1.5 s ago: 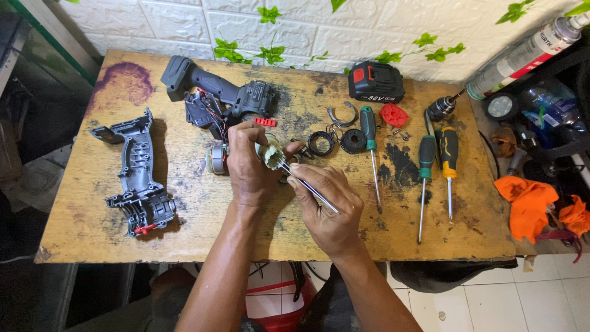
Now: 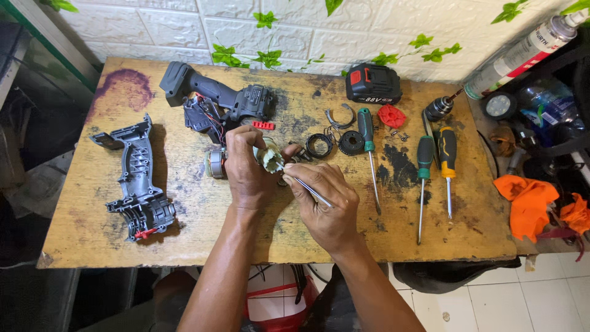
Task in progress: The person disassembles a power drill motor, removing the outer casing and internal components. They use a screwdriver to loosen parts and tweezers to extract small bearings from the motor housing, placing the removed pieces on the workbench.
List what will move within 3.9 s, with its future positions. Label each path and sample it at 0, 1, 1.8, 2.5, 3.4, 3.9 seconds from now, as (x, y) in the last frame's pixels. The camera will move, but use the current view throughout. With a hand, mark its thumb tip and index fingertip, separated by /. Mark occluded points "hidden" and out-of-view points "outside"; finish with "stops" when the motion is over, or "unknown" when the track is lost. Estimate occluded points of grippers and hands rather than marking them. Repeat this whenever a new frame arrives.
metal tweezers: (305, 186) (305, 190) (302, 189) (303, 189) (303, 192) (317, 199)
left hand: (274, 142)/(262, 148) (289, 143)/(256, 146) (283, 143)/(257, 145) (286, 141)/(257, 146) (289, 143)/(257, 149) (291, 144)/(254, 147)
right hand: (287, 176)/(285, 173) (284, 180)/(283, 174) (281, 178)/(281, 173) (282, 178)/(281, 172) (284, 180)/(282, 176) (302, 191)/(301, 183)

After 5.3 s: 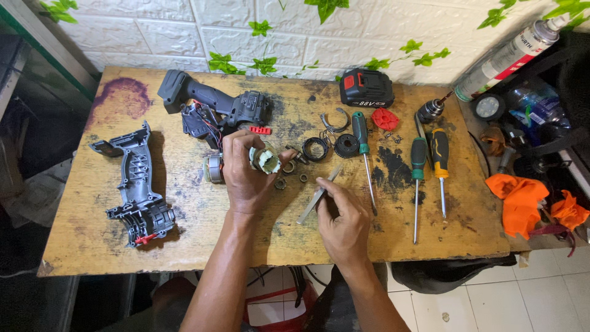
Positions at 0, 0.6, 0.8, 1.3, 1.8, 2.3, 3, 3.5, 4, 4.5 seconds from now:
pale green plastic gearbox housing: (265, 160) (266, 153) (263, 153) (282, 162) (295, 155) (274, 137) (277, 141) (282, 146) (287, 149) (287, 150)
black numbered clutch ring: (314, 148) (314, 148) (314, 148) (314, 148) (314, 148) (314, 148) (321, 136) (314, 142) (307, 145) (307, 145)
left hand: (291, 150)/(259, 148) (293, 158)/(263, 146) (287, 157)/(266, 145) (287, 168)/(276, 131) (300, 173)/(297, 139) (276, 155)/(266, 125) (280, 158)/(271, 127) (286, 163)/(276, 132) (291, 169)/(282, 137) (291, 168)/(284, 137)
right hand: (323, 195)/(319, 176) (320, 198)/(316, 185) (320, 199)/(314, 184) (293, 185)/(285, 146) (301, 172)/(306, 131) (325, 155)/(322, 131) (319, 153)/(330, 118) (312, 157)/(320, 124) (308, 160)/(311, 127) (307, 162)/(311, 126)

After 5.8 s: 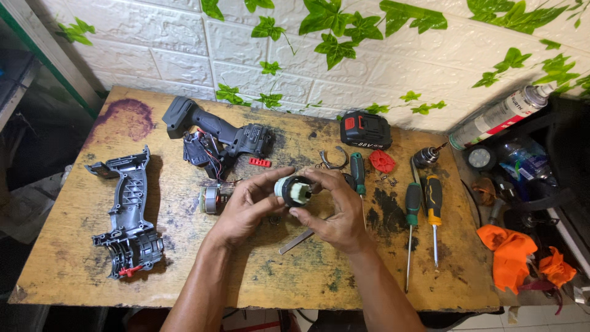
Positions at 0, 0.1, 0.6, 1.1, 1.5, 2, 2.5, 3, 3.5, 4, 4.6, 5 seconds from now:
pale green plastic gearbox housing: (292, 191) (293, 192) (287, 199) (286, 201) (285, 201) (284, 203) (284, 204) (285, 200) (287, 187) stops
black numbered clutch ring: (295, 191) (295, 193) (287, 198) (285, 201) (283, 201) (283, 203) (282, 204) (284, 200) (288, 188) (309, 184) (307, 185) (291, 187)
left hand: (286, 200)/(291, 168) (281, 198)/(293, 171) (274, 200)/(296, 170) (272, 202)/(295, 173) (271, 201)/(293, 173) (271, 198)/(296, 175) (269, 197)/(296, 174) (271, 194)/(294, 175) (278, 189)/(284, 170) (275, 187)/(280, 167) (279, 191)/(280, 170) (280, 191)/(284, 172)
right hand: (293, 209)/(308, 170) (291, 211)/(307, 175) (281, 214)/(299, 187) (280, 217)/(298, 186) (280, 216)/(296, 186) (281, 217)/(295, 184) (283, 219)/(295, 183) (287, 216)/(294, 185) (288, 208)/(302, 170) (306, 203)/(312, 168) (306, 202)/(310, 170) (296, 204)/(304, 171)

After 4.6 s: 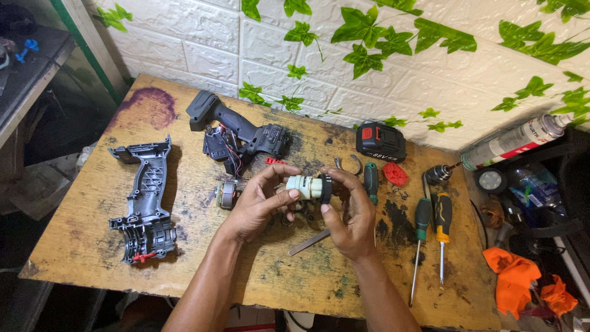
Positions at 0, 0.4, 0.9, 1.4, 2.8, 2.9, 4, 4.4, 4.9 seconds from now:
black numbered clutch ring: (326, 189) (312, 189) (308, 198) (306, 196) (318, 191) stops
left hand: (298, 192)/(299, 172) (299, 192)/(303, 174) (292, 183)/(305, 180) (294, 187)/(301, 177) (311, 209)/(304, 175) stops
right hand: (324, 205)/(331, 174) (315, 206)/(326, 174) (304, 216)/(322, 185) (314, 215)/(313, 182) (316, 210)/(324, 181) (314, 211)/(322, 181) (320, 206)/(321, 177) (321, 206)/(320, 175) (326, 204)/(322, 169)

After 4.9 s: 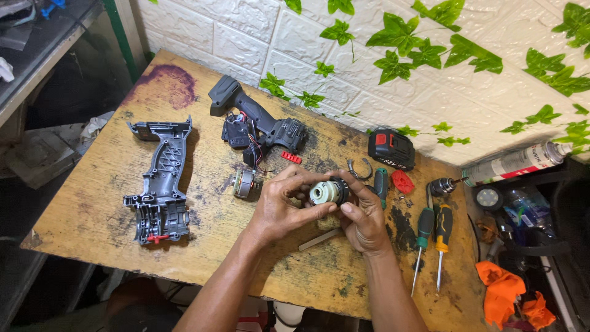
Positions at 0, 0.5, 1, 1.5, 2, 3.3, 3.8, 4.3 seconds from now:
left hand: (333, 205)/(327, 173) (332, 205)/(325, 173) (332, 205)/(324, 173) (332, 205)/(327, 173) (331, 204)/(327, 174) (326, 193)/(326, 166) (312, 184)/(329, 166) (309, 185)/(328, 168)
right hand: (344, 204)/(342, 170) (345, 203)/(342, 172) (343, 204)/(342, 170) (346, 203)/(342, 170) (346, 203)/(339, 172) (335, 202)/(349, 175) (318, 205)/(346, 180) (320, 205)/(345, 182)

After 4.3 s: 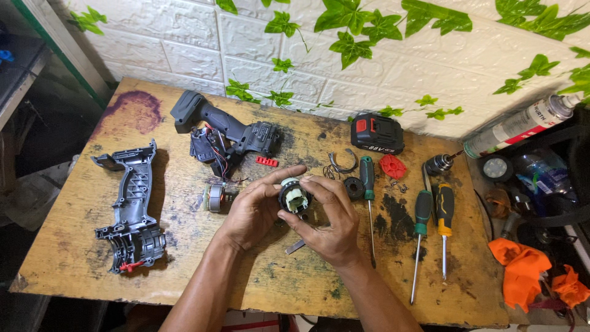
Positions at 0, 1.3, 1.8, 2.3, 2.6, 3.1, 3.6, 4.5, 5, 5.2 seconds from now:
pale green plastic gearbox housing: (294, 197) (300, 188) (300, 185) (300, 186) (300, 186) (300, 186) (298, 186) (291, 190) (291, 192) (289, 194)
black numbered clutch ring: (294, 197) (300, 189) (310, 185) (310, 186) (312, 186) (311, 184) (310, 183) (296, 191) (294, 194) (293, 196)
left hand: (278, 190)/(300, 167) (280, 192)/(300, 166) (293, 201)/(290, 168) (296, 202)/(294, 168) (300, 206)/(293, 167) (305, 204)/(291, 168) (303, 202)/(290, 169) (293, 196)/(289, 178) stops
right hand: (283, 210)/(302, 183) (291, 206)/(318, 175) (308, 201)/(312, 166) (310, 203)/(315, 169) (310, 201)/(315, 168) (316, 199)/(316, 167) (314, 198)/(317, 168) (296, 208)/(299, 184) (295, 213)/(295, 188) (294, 213)/(293, 189)

